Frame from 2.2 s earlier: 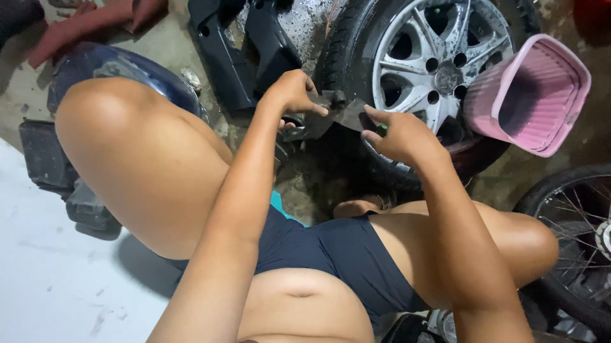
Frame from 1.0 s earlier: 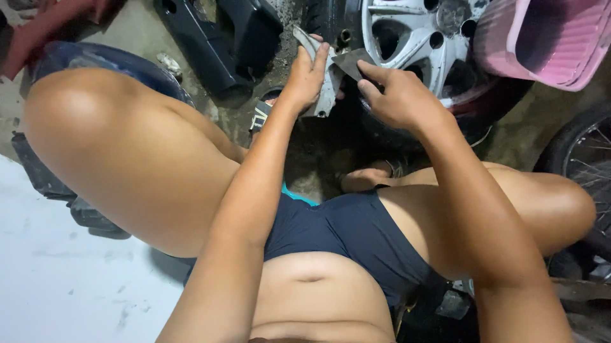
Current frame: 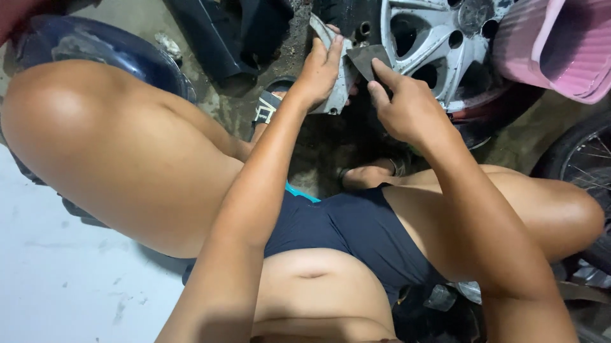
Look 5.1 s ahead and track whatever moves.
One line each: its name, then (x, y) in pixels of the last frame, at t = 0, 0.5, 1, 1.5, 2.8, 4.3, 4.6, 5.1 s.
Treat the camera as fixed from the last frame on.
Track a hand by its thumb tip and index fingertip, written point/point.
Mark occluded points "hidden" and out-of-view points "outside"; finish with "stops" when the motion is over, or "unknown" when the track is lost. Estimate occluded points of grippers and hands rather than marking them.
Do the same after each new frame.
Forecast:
silver metal cover part: (339, 72) (343, 73) (343, 71) (344, 73) (327, 62) (322, 29) (317, 38) (320, 40)
metal putty scraper: (368, 62) (370, 56) (376, 61) (371, 62) (377, 37) (362, 22) (357, 29) (363, 29)
left hand: (341, 37)/(340, 34) (340, 38)/(338, 36) (348, 44)/(347, 35) (344, 44)/(343, 34) (326, 18)/(342, 49) (310, 43)/(322, 11) (314, 53)/(326, 17) (325, 49)/(324, 21)
right hand: (373, 84)/(377, 61) (370, 82)/(375, 53) (386, 75)/(381, 58) (374, 80)/(378, 57) (383, 63)/(383, 37) (376, 32)/(365, 24) (366, 42)/(364, 30) (366, 48)/(365, 29)

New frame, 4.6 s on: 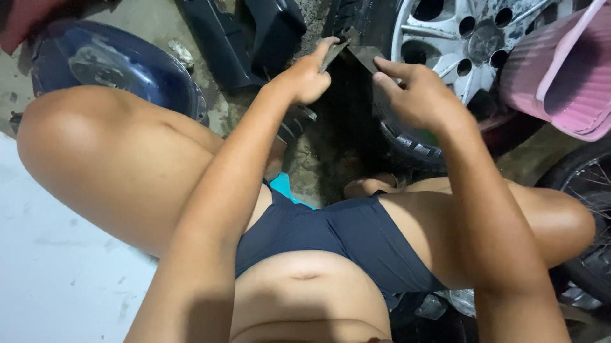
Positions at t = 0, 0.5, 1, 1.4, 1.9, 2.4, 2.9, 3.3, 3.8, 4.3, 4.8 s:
silver metal cover part: (328, 59) (331, 59) (330, 61) (331, 60) (332, 61) (333, 60) (331, 60) (329, 58) (331, 59) (330, 59) (340, 53)
metal putty scraper: (368, 59) (374, 61) (368, 65) (364, 51) (365, 57) (373, 57) (369, 52) (370, 51) (366, 54) (362, 45) (395, 58)
left hand: (324, 74)/(339, 39) (335, 70)/(336, 41) (331, 71)/(332, 42) (332, 71)/(339, 48) (332, 73)/(339, 48) (333, 73)/(340, 45) (332, 71)/(338, 46) (328, 73)/(334, 45) (331, 73)/(335, 44) (332, 73)/(337, 38) (336, 71)/(342, 40)
right hand: (376, 75)/(375, 59) (376, 81)/(376, 60) (369, 85)/(369, 63) (362, 72)/(365, 50) (367, 76)/(367, 58) (373, 80)/(370, 59) (365, 75)/(367, 51) (373, 71)/(372, 50) (371, 77)/(369, 53) (366, 65)/(366, 41) (401, 83)/(400, 57)

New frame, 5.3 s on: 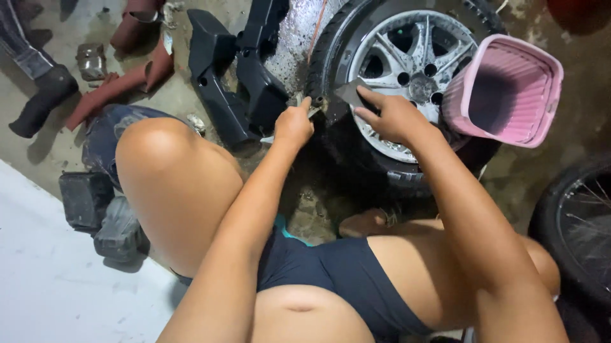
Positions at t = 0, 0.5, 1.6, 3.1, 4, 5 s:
metal putty scraper: (353, 94) (351, 99) (337, 87) (342, 88) (344, 85) (343, 82)
left hand: (310, 124)/(307, 99) (313, 118)/(306, 100) (327, 115)/(307, 101) stops
right hand: (356, 111)/(356, 90) (357, 111)/(350, 99) (341, 105)/(337, 91) (346, 108)/(339, 91) (352, 106)/(344, 89) (352, 101)/(344, 85)

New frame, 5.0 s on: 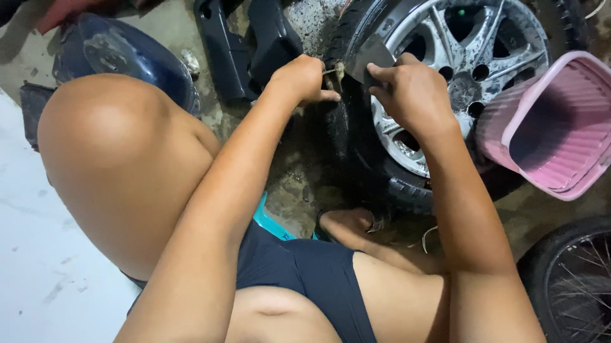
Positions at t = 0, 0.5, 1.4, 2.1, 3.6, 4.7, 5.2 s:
metal putty scraper: (369, 63) (365, 59) (368, 59) (363, 56) (367, 56) (361, 78) (362, 76)
right hand: (373, 90)/(369, 67) (370, 91)/(366, 66) (375, 89)/(374, 62) (373, 86)/(368, 60) (376, 83)/(371, 61) (362, 103)/(358, 83) (361, 102)/(359, 78)

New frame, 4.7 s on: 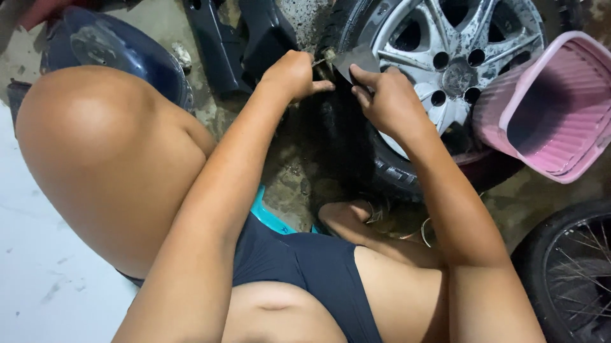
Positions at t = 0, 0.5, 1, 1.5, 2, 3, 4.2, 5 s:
metal putty scraper: (356, 65) (356, 62) (357, 59) (355, 64) (354, 66) (367, 63) (340, 54) (348, 58)
right hand: (357, 90)/(353, 70) (356, 89)/(354, 65) (357, 87)/(350, 62) (360, 89)/(351, 69) (361, 89)/(352, 70) (371, 85)/(363, 68) (338, 80)/(339, 58) (351, 83)/(346, 65)

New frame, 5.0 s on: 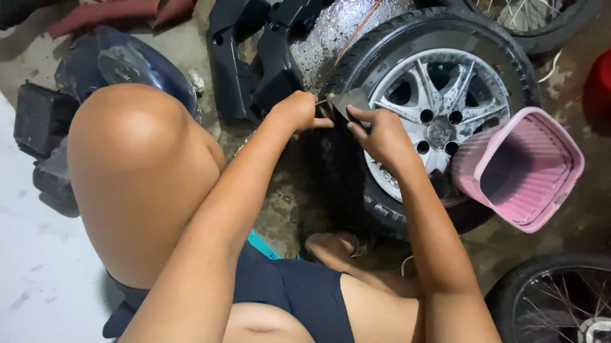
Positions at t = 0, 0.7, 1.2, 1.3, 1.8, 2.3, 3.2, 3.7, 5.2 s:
silver metal cover part: (323, 107) (323, 105) (321, 106) (322, 107) (325, 106) (319, 107) (334, 114) stops
metal putty scraper: (350, 105) (351, 109) (349, 101) (350, 102) (368, 90) (351, 109) (382, 131) (350, 136) (353, 129)
left hand: (332, 122)/(314, 104) (333, 121)/(315, 105) (335, 126)/(316, 112) (334, 124)/(316, 109) (336, 125)/(313, 110) (335, 123)/(314, 103) (350, 135)/(336, 84) (352, 132)/(335, 89) (343, 123)/(332, 90)
right hand: (352, 126)/(348, 110) (353, 130)/(347, 114) (345, 125)/(344, 108) (352, 127)/(348, 110) (369, 114)/(378, 77) (358, 125)/(356, 105) (382, 142)/(385, 124) (343, 153)/(354, 136) (347, 148)/(356, 128)

